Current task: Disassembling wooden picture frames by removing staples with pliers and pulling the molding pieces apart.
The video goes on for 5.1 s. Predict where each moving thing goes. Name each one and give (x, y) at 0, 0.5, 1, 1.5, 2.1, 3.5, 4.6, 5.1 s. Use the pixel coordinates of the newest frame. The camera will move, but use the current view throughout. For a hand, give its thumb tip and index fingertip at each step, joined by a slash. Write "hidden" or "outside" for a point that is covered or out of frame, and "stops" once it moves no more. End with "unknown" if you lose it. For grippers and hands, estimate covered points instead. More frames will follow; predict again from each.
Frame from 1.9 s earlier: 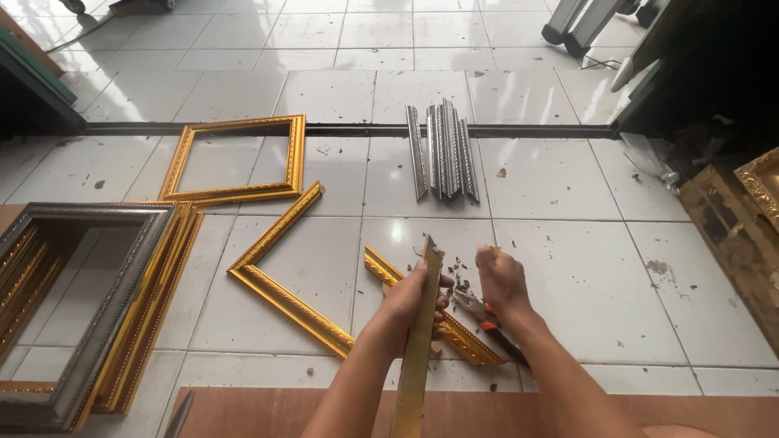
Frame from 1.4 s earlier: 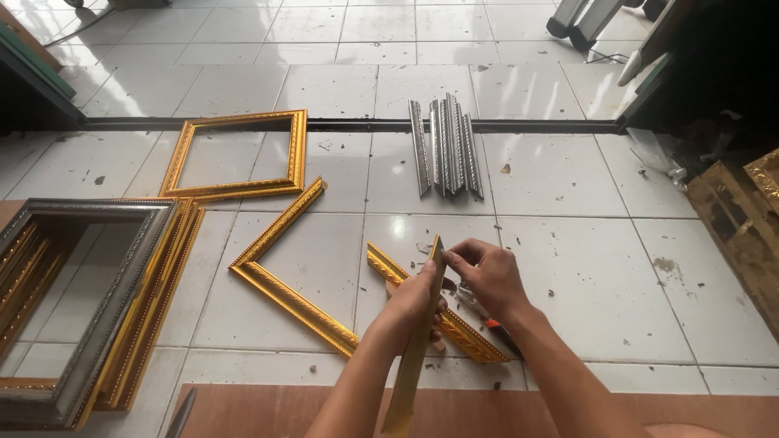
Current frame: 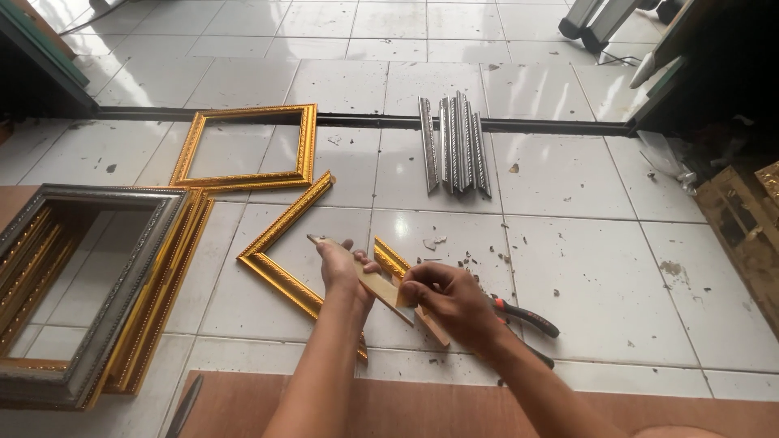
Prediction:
gold molding strip with olive back: (369, 281) (401, 310) (393, 272) (417, 284) (437, 296) (464, 291) stops
long gold molding strip: (298, 296) (298, 296) (298, 296) (298, 296) (298, 296) (371, 290) (399, 302) (376, 304)
short gold molding strip: (287, 215) (287, 215) (287, 215) (287, 215) (287, 215) (476, 257) (474, 294) (497, 283)
scrap of tan tape: (405, 293) (513, 229) (486, 245) stops
left hand: (316, 246)/(351, 242) (386, 230)/(421, 248) (334, 232)/(347, 229) (377, 242)/(390, 237) (301, 242)/(316, 263) (417, 276)/(395, 278) (431, 271)/(425, 278) (370, 254)/(392, 268)
right hand: (402, 288)/(398, 286) (524, 220)/(523, 226) (516, 249)/(508, 238) (496, 265)/(489, 248) (442, 307)/(450, 279) (480, 273)/(481, 265) (452, 260)/(441, 266) (508, 231)/(477, 243)

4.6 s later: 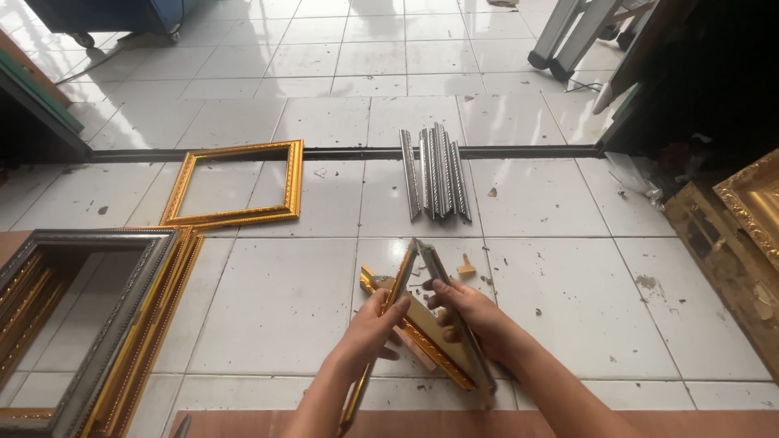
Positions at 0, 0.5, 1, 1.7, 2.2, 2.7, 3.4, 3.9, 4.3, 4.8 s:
long gold molding strip: (382, 328) (362, 331) (374, 324) (381, 313) (376, 299) (378, 297) (384, 299) (382, 298) (372, 289) (371, 298)
short gold molding strip: (454, 316) (476, 304) (435, 322) (432, 330) stops
pliers with black and orange handles: (491, 344) (491, 344) (491, 344) (488, 332) (469, 288) (457, 274) (456, 280) (456, 282) (462, 286) (460, 305)
left hand: (410, 296)/(407, 303) (353, 282)/(376, 294) (396, 294)/(382, 295) (414, 308)/(397, 281) (401, 301)/(391, 272) (404, 299)/(393, 266) (410, 299)/(393, 268) (407, 295)/(391, 269) (373, 290)/(387, 301) (408, 281)/(395, 278)
right hand: (430, 285)/(422, 290) (485, 253)/(457, 266) (421, 332)/(430, 290) (491, 343)/(492, 336) (459, 316)/(462, 305) (456, 305)/(448, 305) (452, 303)/(442, 300) (446, 309)/(443, 303) (456, 292)/(446, 298) (452, 333)/(449, 327)

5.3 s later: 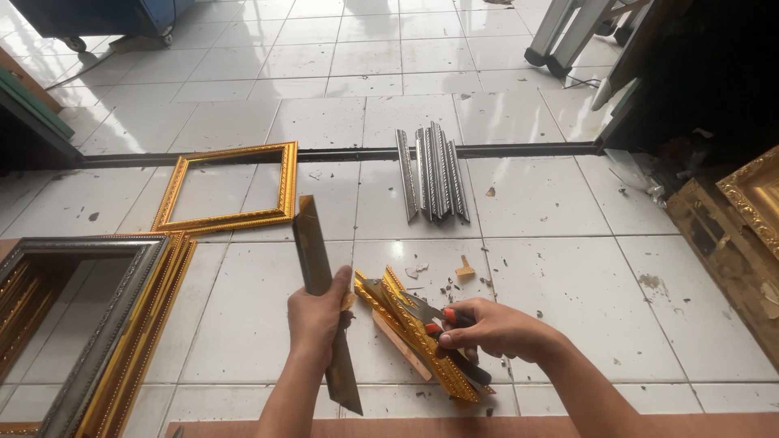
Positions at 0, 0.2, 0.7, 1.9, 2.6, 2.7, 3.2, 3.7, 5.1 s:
long gold molding strip: (324, 307) (334, 310) (330, 290) (359, 311) (368, 311) (369, 310) (368, 305) (367, 306) (387, 322)
pliers with black and orange handles: (443, 322) (441, 325) (436, 311) (452, 278) (443, 286) (445, 285) (451, 282) (452, 279) (438, 287)
left hand: (349, 266)/(343, 290) (361, 296)/(342, 264) (354, 280)/(352, 280) (395, 289)/(377, 262) (398, 292)/(383, 269) (397, 293)/(386, 274) (392, 287)/(381, 273) (393, 289)/(382, 272) (411, 291)/(404, 274)
right hand: (437, 341)/(446, 339) (436, 344)/(444, 342) (443, 328)/(437, 318) (441, 291)/(444, 294) (439, 294)/(434, 303) (441, 298)/(435, 311) (458, 311)/(442, 285) (436, 308)/(438, 284) (440, 286)/(422, 297)

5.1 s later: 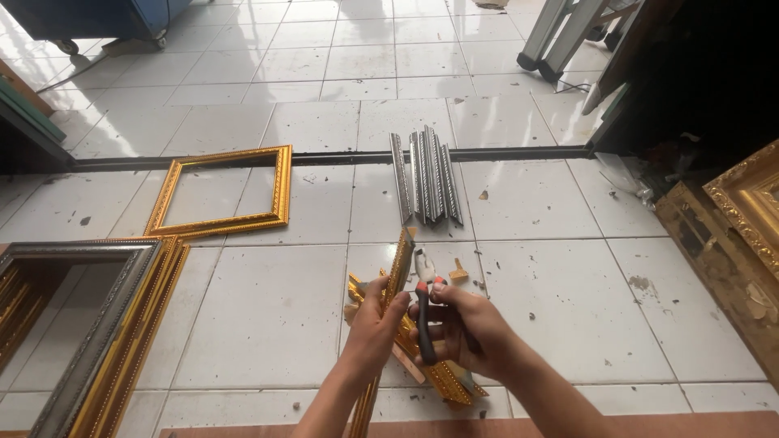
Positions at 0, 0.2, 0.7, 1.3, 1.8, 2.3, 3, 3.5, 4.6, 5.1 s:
long gold molding strip: (383, 324) (379, 326) (374, 340) (388, 347) (347, 341) (328, 289) (336, 299) (393, 244) (500, 261) (531, 256)
short gold molding strip: (424, 349) (424, 349) (424, 349) (424, 349) (424, 349) (424, 349) (424, 349) (424, 349) (413, 355) (408, 348)
pliers with black and orange handles: (431, 288) (445, 286) (449, 301) (464, 351) stops
scrap of amber tape: hidden hidden hidden hidden (383, 334) (426, 301) (403, 421) stops
left hand: (406, 293)/(400, 277) (398, 291)/(392, 280) (384, 290)/(399, 311) (414, 303)/(418, 330) (324, 274)/(346, 292) (273, 277)/(297, 249) (294, 280)/(304, 266) (377, 271)/(380, 256) (427, 375)/(428, 353) (424, 379)/(424, 350)
right hand: (435, 288)/(417, 299) (441, 313)/(434, 295) (456, 323)/(451, 305) (448, 273)/(446, 263) (388, 340)/(396, 340) (442, 306)/(427, 296) (406, 309)/(400, 303) (462, 273)/(454, 293) (492, 317)/(492, 301) (552, 300)/(555, 282)

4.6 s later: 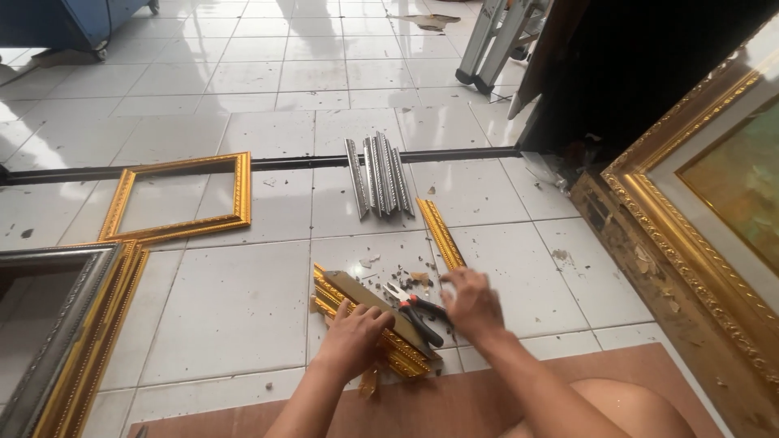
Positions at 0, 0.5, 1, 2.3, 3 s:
long gold molding strip: (446, 243) (471, 239) (453, 279) (455, 258) (455, 258)
short gold molding strip: (374, 328) (369, 324) (369, 328) (336, 313) (360, 280)
pliers with black and orange handles: (411, 304) (411, 304) (411, 304) (436, 248) (399, 270)
left hand: (388, 350)/(387, 330) (385, 354)/(384, 329) (384, 354)/(378, 333) (361, 328)/(375, 302) (378, 285)/(365, 253)
right hand: (442, 292)/(440, 279) (491, 276)/(494, 261) (459, 306)/(467, 288) (425, 282)/(451, 288) (397, 309)/(397, 310)

